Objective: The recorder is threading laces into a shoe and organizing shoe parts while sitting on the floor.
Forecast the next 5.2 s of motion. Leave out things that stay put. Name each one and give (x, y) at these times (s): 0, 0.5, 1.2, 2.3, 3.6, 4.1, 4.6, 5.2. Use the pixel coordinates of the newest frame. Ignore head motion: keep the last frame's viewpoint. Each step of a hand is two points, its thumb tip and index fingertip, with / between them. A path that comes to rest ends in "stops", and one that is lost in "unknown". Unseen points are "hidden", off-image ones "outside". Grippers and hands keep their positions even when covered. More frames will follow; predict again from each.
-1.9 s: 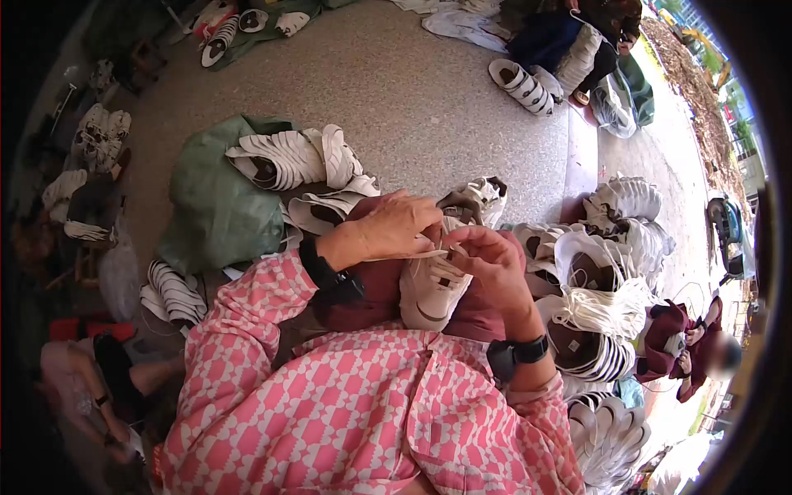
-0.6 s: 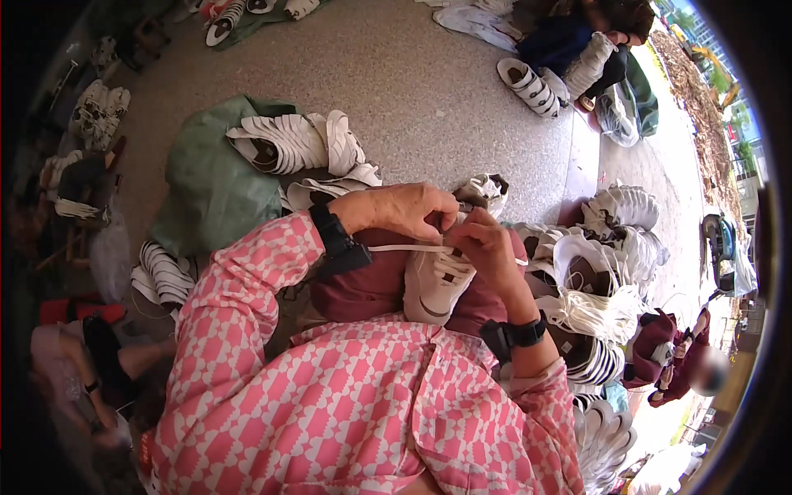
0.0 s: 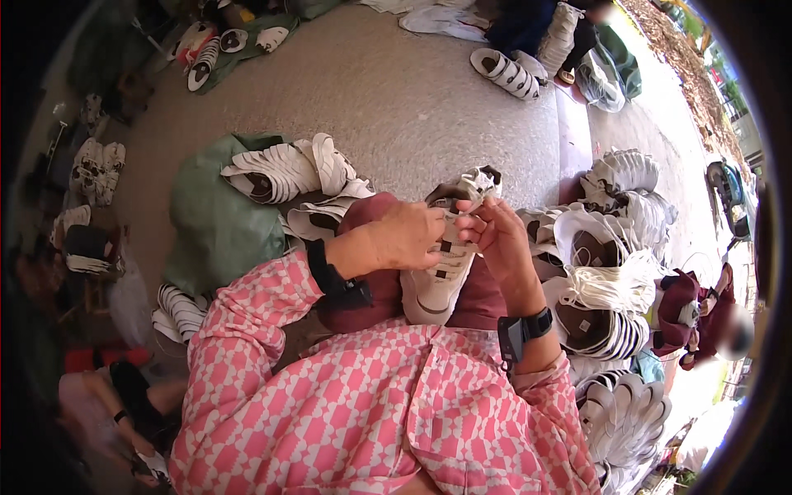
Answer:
flat white shoelace: (450, 251) (448, 251) (473, 244) (451, 244) (456, 243) (446, 243) (445, 243) (456, 240)
left hand: (431, 246)/(431, 238) (431, 243)/(429, 238) (420, 263)/(408, 263) (445, 231)/(446, 229) (447, 204)/(451, 218) (460, 228)/(467, 222) (468, 212)/(464, 225) (460, 228)/(466, 224)
right hand: (495, 198)/(480, 199) (503, 204)/(490, 199) (563, 234)/(556, 226) (480, 233)/(479, 220) (496, 226)/(493, 229) (462, 194)/(453, 189) (490, 191)/(477, 218) (513, 185)/(498, 187)

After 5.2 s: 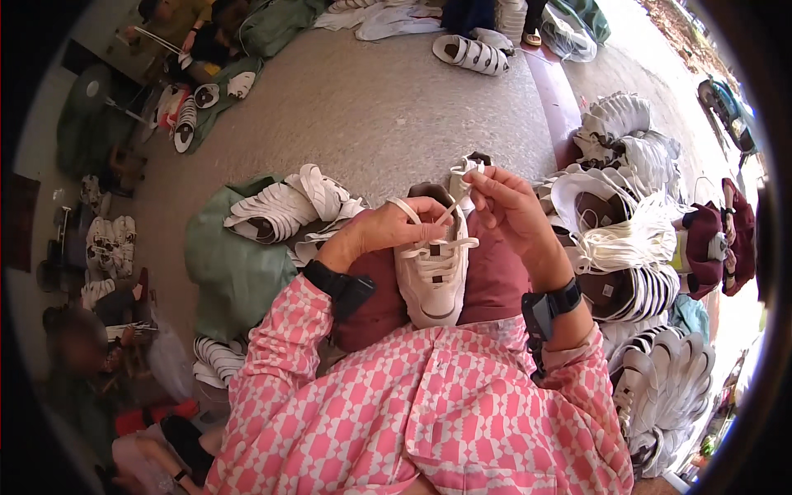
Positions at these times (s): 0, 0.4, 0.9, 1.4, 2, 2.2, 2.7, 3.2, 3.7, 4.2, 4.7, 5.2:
flat white shoelace: (441, 243) (443, 243) (420, 253) (437, 241) (438, 242) (439, 243) (447, 254) (450, 252) (447, 254) (429, 241) (450, 252) (445, 246)
left hand: (443, 230)/(451, 223) (442, 250)/(439, 247) (385, 197)/(431, 229) (338, 212)/(350, 209) (336, 252)/(340, 245) (378, 235)/(381, 223) (444, 238)/(445, 230) (446, 239)/(446, 232) (447, 234)/(448, 226) (383, 205)/(382, 194) (439, 247)/(437, 240) (440, 245)/(440, 239)
right hand: (482, 174)/(469, 180) (460, 191)/(450, 199) (436, 303)/(425, 297) (504, 191)/(496, 192) (545, 191)/(532, 187) (527, 197)/(516, 198) (473, 238)/(466, 246) (470, 236)/(475, 250) (459, 208)/(457, 219) (474, 208)/(462, 216) (476, 228)/(471, 223) (470, 242)/(461, 224)

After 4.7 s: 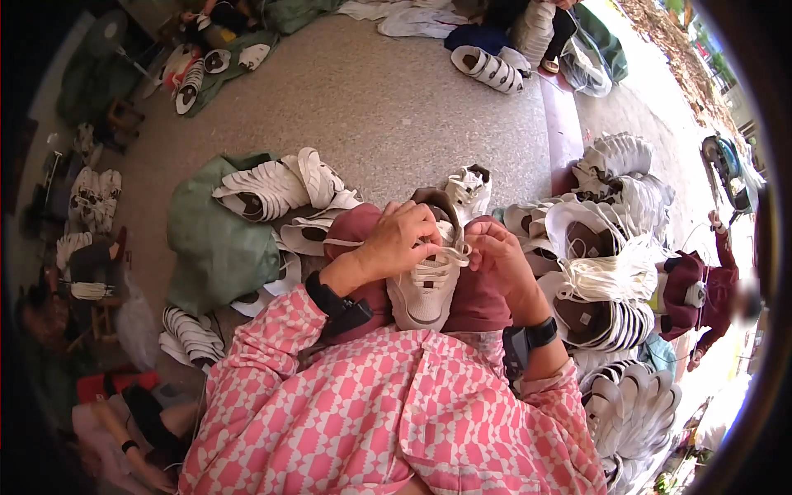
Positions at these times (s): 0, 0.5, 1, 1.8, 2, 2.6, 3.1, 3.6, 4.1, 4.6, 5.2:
flat white shoelace: (443, 257) (440, 251) (440, 259) (430, 247) (425, 248) (423, 242) (406, 234) (421, 252) (429, 260) (429, 262) (433, 251)
left hand: (433, 251)/(433, 244) (435, 249)/(436, 243) (444, 243)/(447, 237) (409, 211)/(410, 215) (377, 240)/(388, 252) (372, 204)/(393, 213) (294, 190)/(305, 187) (399, 232)/(401, 241) (420, 239)/(411, 250) (416, 237)/(410, 248) (406, 232)/(408, 225)
right hand: (472, 239)/(467, 233) (464, 251)/(459, 232) (471, 250)/(471, 240) (479, 245)/(475, 240) (482, 247)/(476, 240) (477, 236)/(467, 224) (442, 248)/(441, 240) (437, 236)/(432, 229) (434, 242)/(425, 235) (434, 247)/(427, 236) (457, 243)/(456, 239)

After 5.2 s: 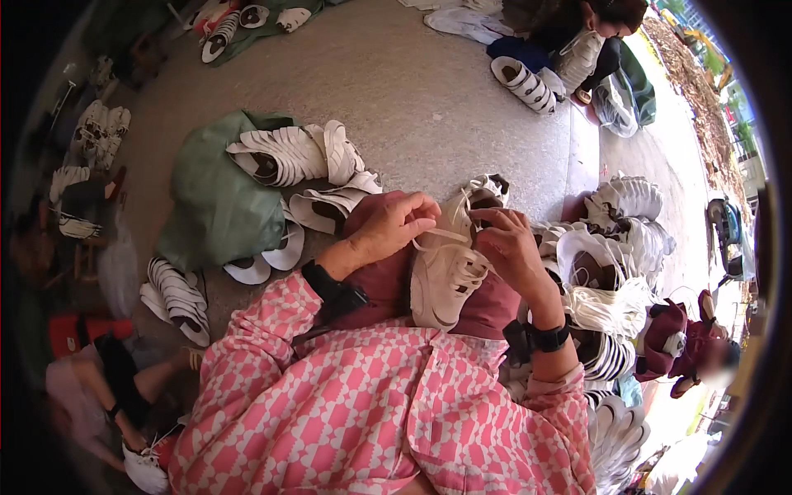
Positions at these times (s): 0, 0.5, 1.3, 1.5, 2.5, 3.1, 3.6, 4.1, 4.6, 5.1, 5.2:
stack of laced white shoe uppers: (445, 266) (448, 264) (450, 263) (449, 264) (447, 263) (447, 261) (482, 280) (497, 286) (484, 293) (449, 250) (444, 251)
flat white shoelace: (455, 250) (459, 252) (456, 254) (457, 255) (451, 252) (455, 250) (497, 310) (509, 315) (492, 293) (475, 272) (454, 261)
left hand: (433, 226)/(435, 219) (453, 224)/(453, 217) (423, 266)/(423, 250) (427, 263)/(425, 249) (418, 258)/(415, 250) (424, 209)/(427, 203) (439, 200)/(434, 193) (456, 237)/(459, 207) (483, 237)/(494, 229) (435, 186)/(442, 212) (424, 178)/(432, 205)
right hand: (480, 247)/(480, 243) (513, 215)/(511, 212) (484, 274)/(487, 259) (484, 269)/(488, 259) (480, 267)/(490, 255) (505, 212)/(499, 209) (526, 275)/(523, 237) (534, 280)/(543, 246) (524, 303)/(527, 274) (494, 228)/(498, 210) (478, 205)/(486, 197)

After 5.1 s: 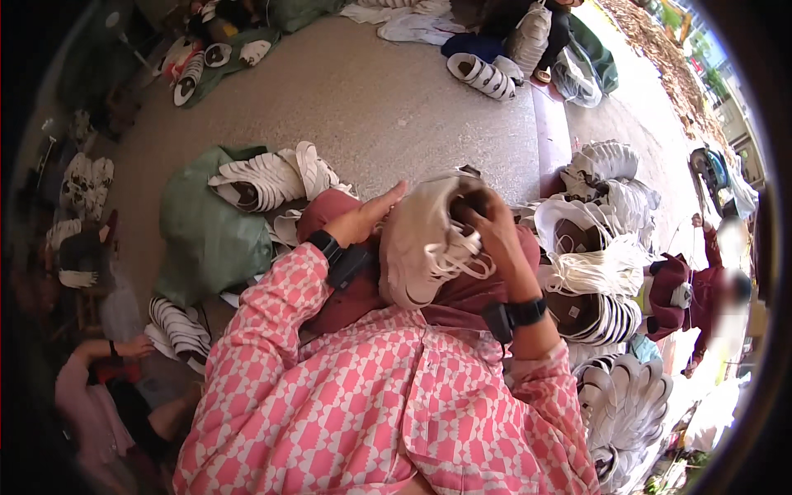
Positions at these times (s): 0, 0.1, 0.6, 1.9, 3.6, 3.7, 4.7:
stack of laced white shoe uppers: (427, 241) (422, 243) (424, 254) (492, 159) (471, 181) stops
flat white shoelace: (455, 257) (434, 250) (448, 282) hidden hidden hidden hidden
stack of unlaced white shoe uppers: (287, 226) (287, 226) hidden hidden (323, 227) (324, 228) (330, 228)
left hand: (404, 184)/(417, 208) (392, 178)/(406, 203) (375, 210)/(396, 229) (463, 161)/(476, 162) (294, 246)/(291, 232) (293, 247)/(291, 230) (324, 225)/(326, 222)
right hand: (466, 212)/(467, 195) (447, 194)/(455, 186) (477, 231)/(473, 208) (503, 149)/(520, 137) (474, 252)/(475, 231) (476, 250)/(476, 229) (490, 236)/(486, 223)

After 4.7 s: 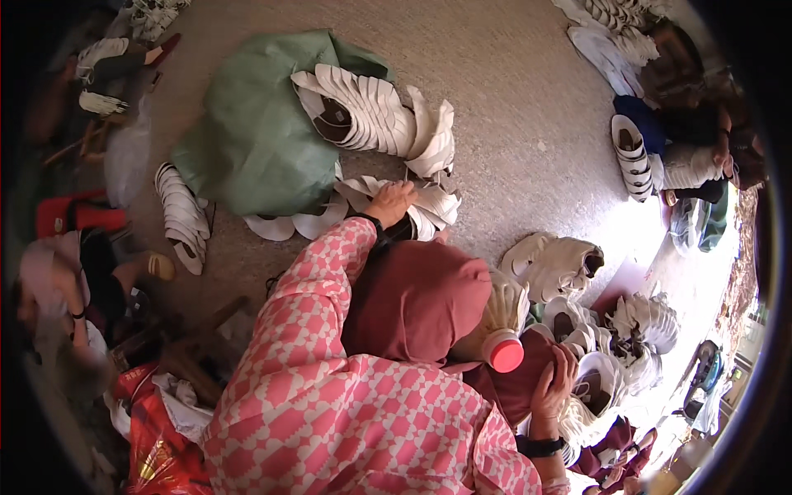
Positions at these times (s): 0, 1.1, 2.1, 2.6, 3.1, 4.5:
stack of unlaced white shoe uppers: (408, 207) (493, 295) (516, 373) (537, 418) (471, 362) (421, 291)
long white lace string: hidden hidden hidden hidden (504, 372) (600, 340)
left hand: (405, 201)/(409, 198) (436, 321)/(470, 289) (441, 444)/(477, 402) (503, 389)/(538, 353) (449, 295)/(461, 242) (426, 234)/(429, 199)
right hand: (552, 365)/(557, 349) (628, 356)/(619, 320) (582, 366)/(572, 335) (567, 455)/(586, 419) (485, 398)/(508, 356) (646, 485)/(649, 481)

